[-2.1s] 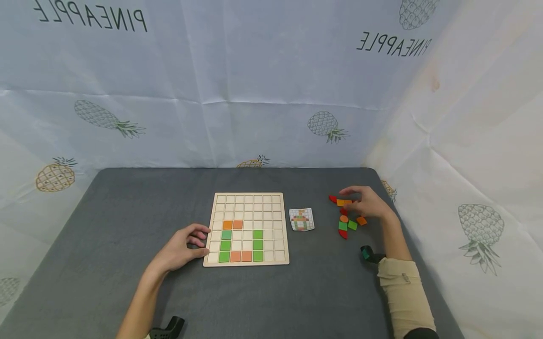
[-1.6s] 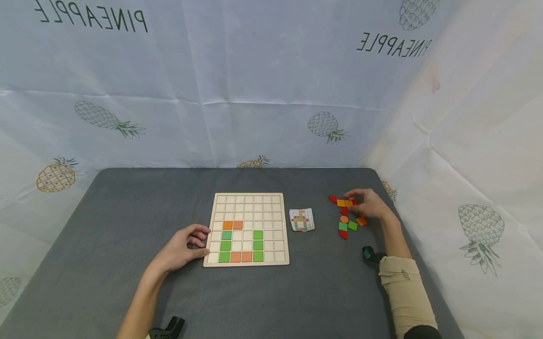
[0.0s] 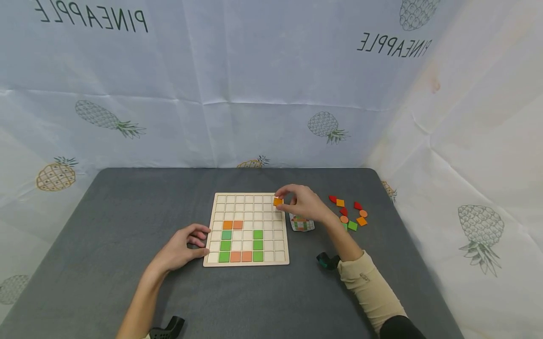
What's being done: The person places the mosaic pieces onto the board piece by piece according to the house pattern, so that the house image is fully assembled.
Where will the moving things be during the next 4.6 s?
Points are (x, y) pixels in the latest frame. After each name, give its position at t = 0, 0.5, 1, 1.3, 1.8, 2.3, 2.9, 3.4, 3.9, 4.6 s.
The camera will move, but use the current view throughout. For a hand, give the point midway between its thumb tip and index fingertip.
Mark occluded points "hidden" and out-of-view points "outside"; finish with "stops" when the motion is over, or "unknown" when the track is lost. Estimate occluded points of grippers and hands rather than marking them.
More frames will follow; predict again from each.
orange square tile: (278, 202) (254, 215) (248, 223) stops
yellow-orange square tile: (340, 202) (340, 202) (340, 202) (340, 202) (340, 202) (340, 202) (340, 202) (340, 202) (340, 201) (305, 199)
right hand: (276, 205) (250, 217) (243, 227) (244, 227) (251, 222) (284, 207) (325, 198) (339, 202) (340, 200) (305, 201)

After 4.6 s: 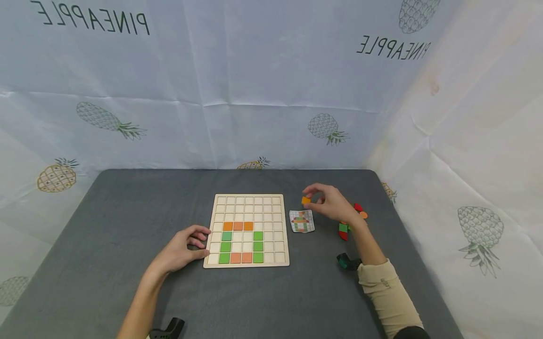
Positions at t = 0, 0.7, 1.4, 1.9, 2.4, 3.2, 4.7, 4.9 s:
yellow-orange square tile: (305, 201) (267, 215) (258, 225) stops
right hand: (305, 202) (264, 218) (253, 227) (255, 225) (277, 216) (331, 210) (343, 210) (342, 209)

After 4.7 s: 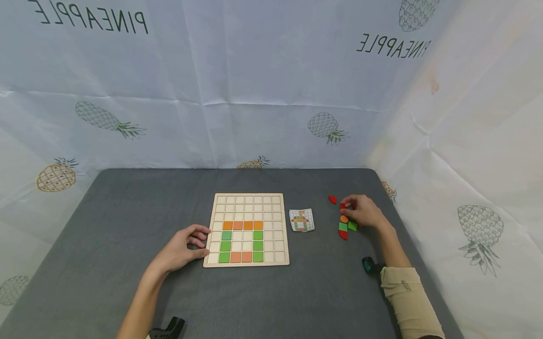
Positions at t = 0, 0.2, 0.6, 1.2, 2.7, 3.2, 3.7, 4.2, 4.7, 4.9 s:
red quarter-circle tile: (344, 206) (342, 205) (329, 201) (290, 209) (267, 225) stops
right hand: (343, 209) (341, 208) (327, 205) (287, 213) (267, 226) (289, 210) (321, 198) (334, 199) (333, 202) (333, 204)

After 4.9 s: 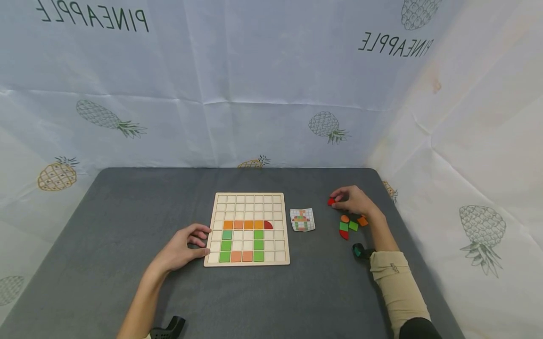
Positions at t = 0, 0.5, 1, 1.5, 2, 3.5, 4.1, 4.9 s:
red quarter-circle tile: (332, 202) (326, 201) (305, 196) (269, 202) (236, 214) (218, 225) stops
right hand: (334, 203) (329, 203) (307, 200) (270, 206) (236, 217) (219, 223) (252, 212) (311, 205)

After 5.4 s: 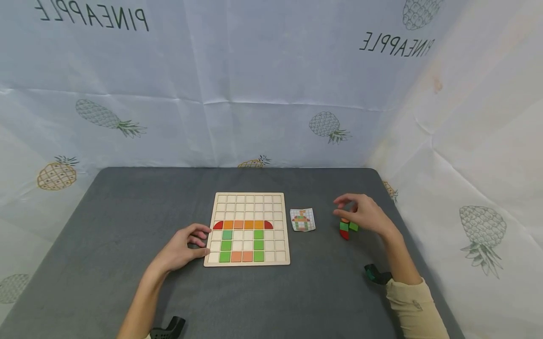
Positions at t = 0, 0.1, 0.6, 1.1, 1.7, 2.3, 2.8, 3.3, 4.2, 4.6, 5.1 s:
red quarter-circle tile: (344, 234) (344, 234) (344, 234) (343, 235) (339, 237) (336, 236) (320, 225) (292, 215) (235, 213) (228, 216) (228, 216)
right hand: (336, 210) (339, 212) (346, 230) (344, 236) (342, 240) (339, 240) (324, 230) (293, 220) (235, 217) (228, 219) (225, 219)

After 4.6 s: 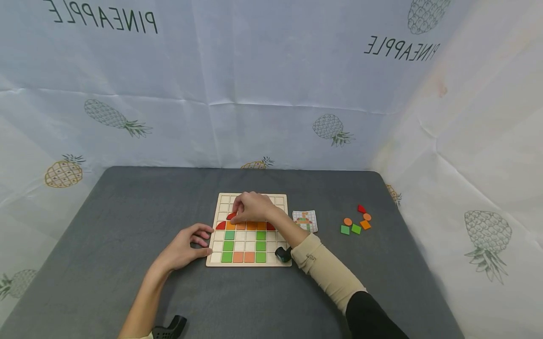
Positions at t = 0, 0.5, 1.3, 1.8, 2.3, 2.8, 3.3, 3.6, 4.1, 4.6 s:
green square tile: (345, 230) (345, 230) (345, 230) (345, 230) (346, 230) (346, 229) (346, 231) (342, 229) (326, 218) (286, 209)
right hand: (231, 220) (228, 220) (241, 212) (276, 212) (318, 219) (344, 233) (346, 235) (343, 233) (326, 222) (285, 212)

